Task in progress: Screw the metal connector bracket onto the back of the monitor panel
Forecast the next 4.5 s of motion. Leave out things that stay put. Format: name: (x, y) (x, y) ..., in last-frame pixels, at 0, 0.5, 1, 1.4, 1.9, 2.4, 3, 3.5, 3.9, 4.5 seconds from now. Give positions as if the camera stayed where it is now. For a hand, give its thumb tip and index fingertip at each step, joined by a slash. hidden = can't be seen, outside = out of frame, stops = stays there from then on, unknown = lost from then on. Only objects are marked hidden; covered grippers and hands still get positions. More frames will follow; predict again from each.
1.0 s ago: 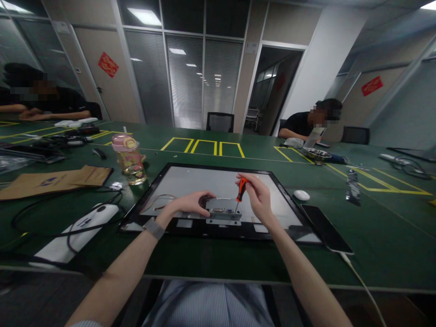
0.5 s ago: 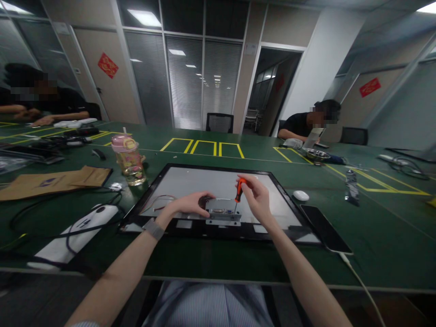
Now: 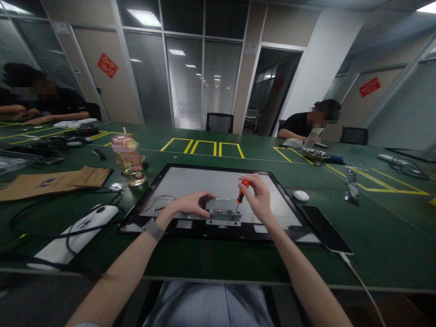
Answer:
right hand: (241, 185)/(238, 181) (240, 185)/(240, 184) (244, 183)/(241, 183) (246, 183)/(241, 183) (248, 180)/(240, 176) (246, 182)/(239, 180) (244, 183)/(239, 178) (249, 180)/(241, 182) stops

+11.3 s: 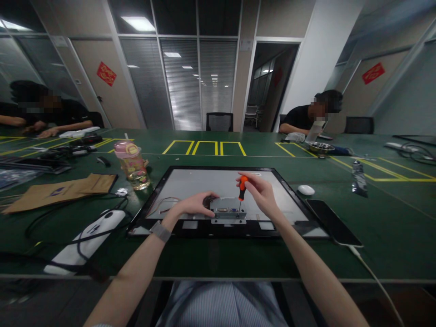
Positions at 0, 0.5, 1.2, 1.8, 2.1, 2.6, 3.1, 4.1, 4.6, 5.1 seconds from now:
orange and black screwdriver: (242, 194) (242, 194) (243, 195) (242, 194) (241, 194) (242, 194) (243, 194) (244, 190) (233, 193) (231, 195)
right hand: (246, 183)/(239, 175) (243, 183)/(241, 177) (245, 184)/(242, 181) (250, 178)/(241, 178) (245, 183)/(240, 172) (244, 183)/(240, 176) (249, 179)/(242, 176) (249, 180)/(247, 169) (237, 186)/(240, 177) (234, 188)/(237, 179)

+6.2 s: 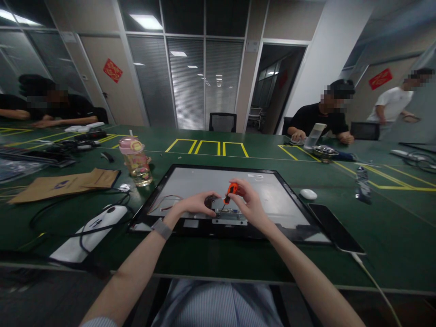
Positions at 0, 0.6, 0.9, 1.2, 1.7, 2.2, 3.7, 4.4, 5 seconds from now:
right hand: (230, 195)/(229, 183) (235, 189)/(237, 186) (240, 186)/(233, 180) (237, 190)/(232, 186) stops

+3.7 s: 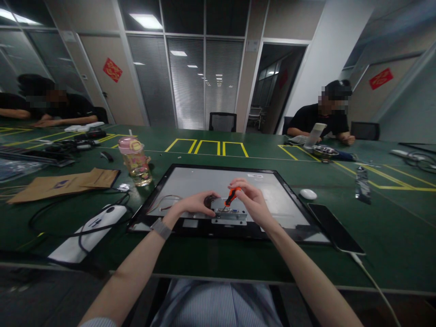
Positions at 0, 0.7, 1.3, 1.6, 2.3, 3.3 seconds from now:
right hand: (237, 191)/(231, 190) (239, 189)/(231, 180) (238, 190)/(232, 179) (239, 189)/(232, 180) (235, 194)/(231, 184) (237, 192)/(232, 185)

